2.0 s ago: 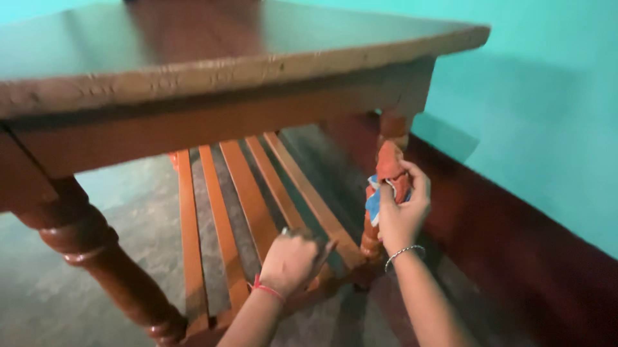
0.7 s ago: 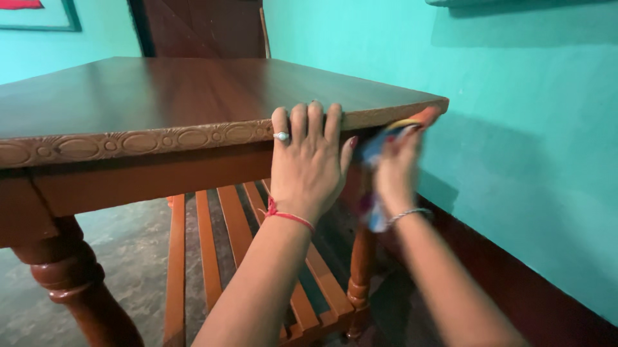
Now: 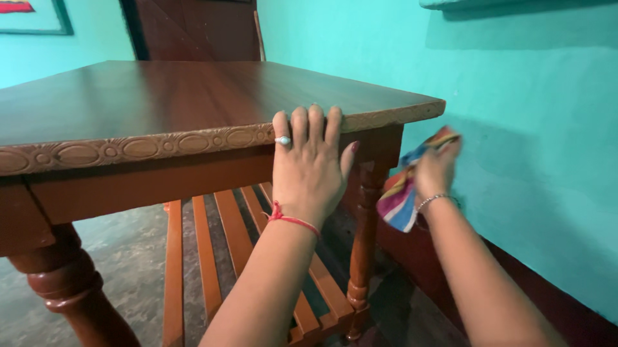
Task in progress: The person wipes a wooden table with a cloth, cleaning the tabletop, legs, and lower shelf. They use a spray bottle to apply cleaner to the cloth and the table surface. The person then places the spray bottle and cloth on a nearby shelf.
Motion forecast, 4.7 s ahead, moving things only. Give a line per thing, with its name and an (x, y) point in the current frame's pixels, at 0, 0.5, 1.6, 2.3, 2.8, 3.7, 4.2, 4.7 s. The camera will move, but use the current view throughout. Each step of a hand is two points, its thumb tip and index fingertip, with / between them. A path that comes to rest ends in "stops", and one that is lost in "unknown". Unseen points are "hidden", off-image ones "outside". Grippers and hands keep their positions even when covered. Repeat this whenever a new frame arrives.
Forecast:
multicolored striped cloth: (413, 178) (416, 134) (379, 191) (406, 190) (384, 207) (349, 201) (334, 219) (352, 196)
left hand: (352, 147)/(329, 107) (353, 146)/(328, 108) (356, 147)/(331, 107) (351, 131)/(335, 134) (349, 132)/(330, 131) (335, 185)/(332, 184) (378, 176)/(364, 177) (379, 210)/(339, 181)
right hand: (431, 150)/(446, 132) (452, 89)/(441, 86) (390, 189)/(387, 170) (399, 128)/(377, 130) (392, 189)/(382, 180) (394, 193)/(374, 183) (393, 207)/(356, 196) (385, 207)/(342, 194)

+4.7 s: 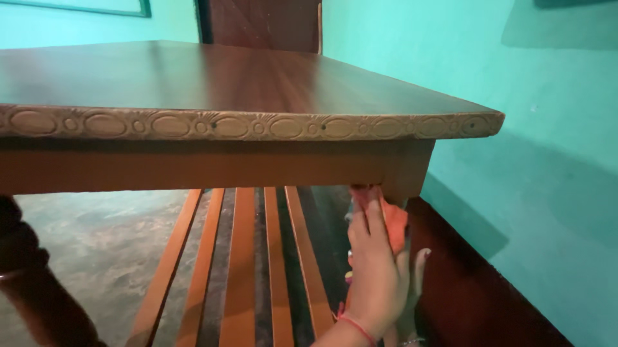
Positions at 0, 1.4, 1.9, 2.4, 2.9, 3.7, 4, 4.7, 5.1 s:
multicolored striped cloth: (384, 222) (359, 267) (381, 221) (367, 217) (369, 225) (363, 238) (383, 230) (382, 231) (394, 262)
left hand: (417, 248)/(372, 200) (415, 223)/(373, 199) (402, 268)/(423, 235) (405, 246)/(404, 228) (417, 262)/(409, 251) (370, 241)/(343, 210) (430, 229)/(386, 216) (421, 238)/(383, 210) (414, 277)/(395, 251)
right hand: (430, 244)/(376, 216) (442, 258)/(390, 233) (439, 251)/(388, 233) (435, 257)/(387, 234) (447, 268)/(412, 235) (431, 265)/(386, 244) (442, 266)/(392, 241) (436, 269)/(386, 249) (442, 260)/(387, 237)

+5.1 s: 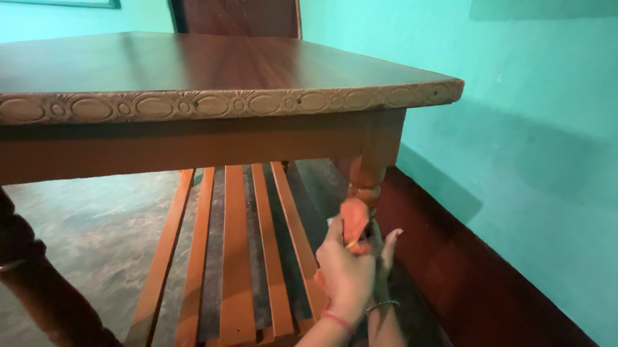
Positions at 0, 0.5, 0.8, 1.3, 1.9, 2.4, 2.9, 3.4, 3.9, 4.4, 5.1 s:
multicolored striped cloth: (352, 227) (347, 206) (331, 222) (358, 234) (373, 248) (390, 228) (372, 284) (371, 257) (367, 280) (389, 253) (380, 300)
left hand: (370, 239)/(354, 217) (344, 242)/(377, 217) (359, 239)/(360, 226) (361, 266)/(382, 242) (381, 225)/(370, 192) (340, 217)/(341, 209) (350, 237)/(350, 218) (354, 260)/(346, 241) (350, 294)/(339, 267) (344, 263)/(347, 269) (358, 284)/(349, 260)
right hand: (400, 223)/(353, 207) (416, 231)/(362, 210) (414, 222)/(361, 207) (421, 230)/(379, 208) (391, 219)/(374, 207) (380, 248)/(390, 215) (369, 289)/(377, 275) (351, 288)/(352, 262) (349, 322)/(357, 289) (394, 253)/(403, 223) (398, 272)/(385, 272)

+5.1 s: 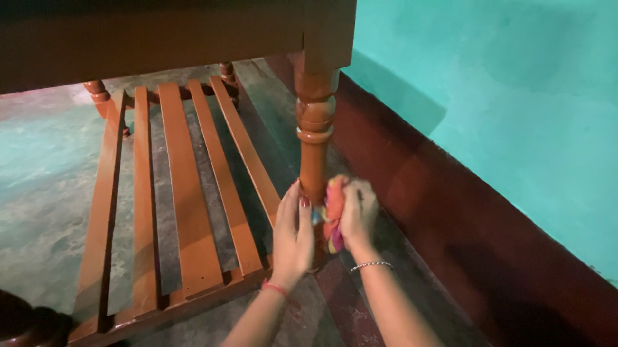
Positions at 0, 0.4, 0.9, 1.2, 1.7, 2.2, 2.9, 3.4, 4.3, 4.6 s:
multicolored striped cloth: (333, 212) (299, 179) (303, 169) (304, 215) (301, 191) (303, 239) (345, 168) (304, 233) (305, 234) (310, 239)
left hand: (304, 197)/(297, 177) (294, 178)/(273, 157) (328, 192)/(309, 163) (308, 223)/(294, 196) (294, 118)/(316, 128) (298, 178)/(311, 187) (335, 137)/(345, 141) (293, 208)/(302, 205) (309, 247)/(295, 225) (330, 254)/(295, 233)
right hand: (349, 183)/(338, 185) (338, 167)/(336, 153) (374, 165)/(323, 159) (370, 164)/(333, 157) (368, 170)/(355, 153) (358, 172)/(350, 149) (369, 190)/(350, 200) (358, 189)/(335, 162) (364, 188)/(318, 174) (362, 190)/(322, 175)

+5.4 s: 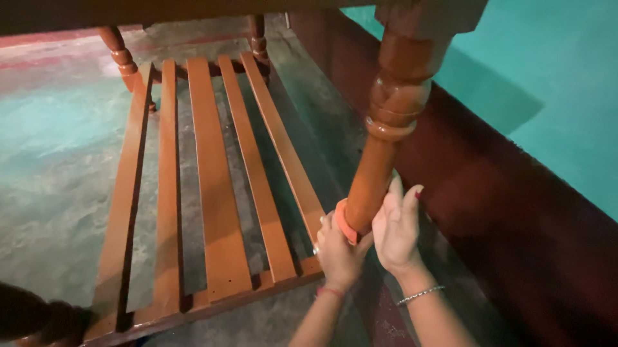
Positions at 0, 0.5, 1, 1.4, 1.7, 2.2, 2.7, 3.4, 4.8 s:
multicolored striped cloth: (345, 222) (371, 266) (369, 247) (357, 264) (318, 233) (398, 250) (359, 219) (363, 260) (375, 273)
left hand: (372, 233)/(348, 202) (372, 274)/(355, 236) (362, 225)/(347, 195) (347, 238)/(352, 201) (308, 224)/(317, 223) (386, 294)/(389, 258) (302, 241)/(291, 223) (304, 247)/(298, 222) (297, 243)/(304, 227)
right hand: (423, 186)/(374, 160) (416, 179)/(373, 155) (423, 182)/(373, 161) (416, 179)/(379, 155) (335, 248)/(372, 190) (415, 220)/(394, 220) (373, 213)/(399, 182) (364, 214)/(351, 210) (391, 270)/(408, 254)

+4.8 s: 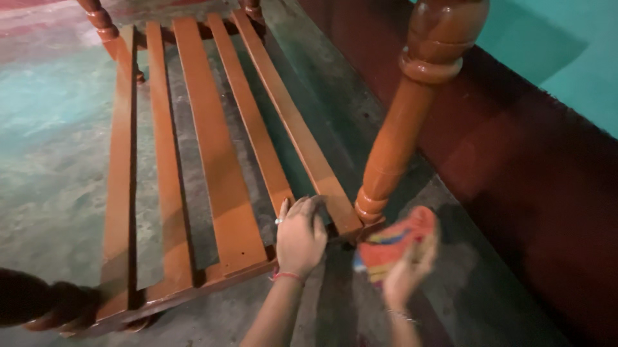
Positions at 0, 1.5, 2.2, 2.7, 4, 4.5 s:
multicolored striped cloth: (394, 244) (373, 224) (360, 262) (370, 264) (366, 261) (344, 271)
left hand: (315, 215)/(322, 199) (327, 211)/(331, 192) (329, 208)/(331, 190) (339, 220)/(333, 192) stops
right hand: (411, 240)/(427, 224) (359, 233)/(389, 217) (368, 256)/(384, 237) (357, 239)/(371, 210) (358, 254)/(384, 249) (347, 224)/(363, 212)

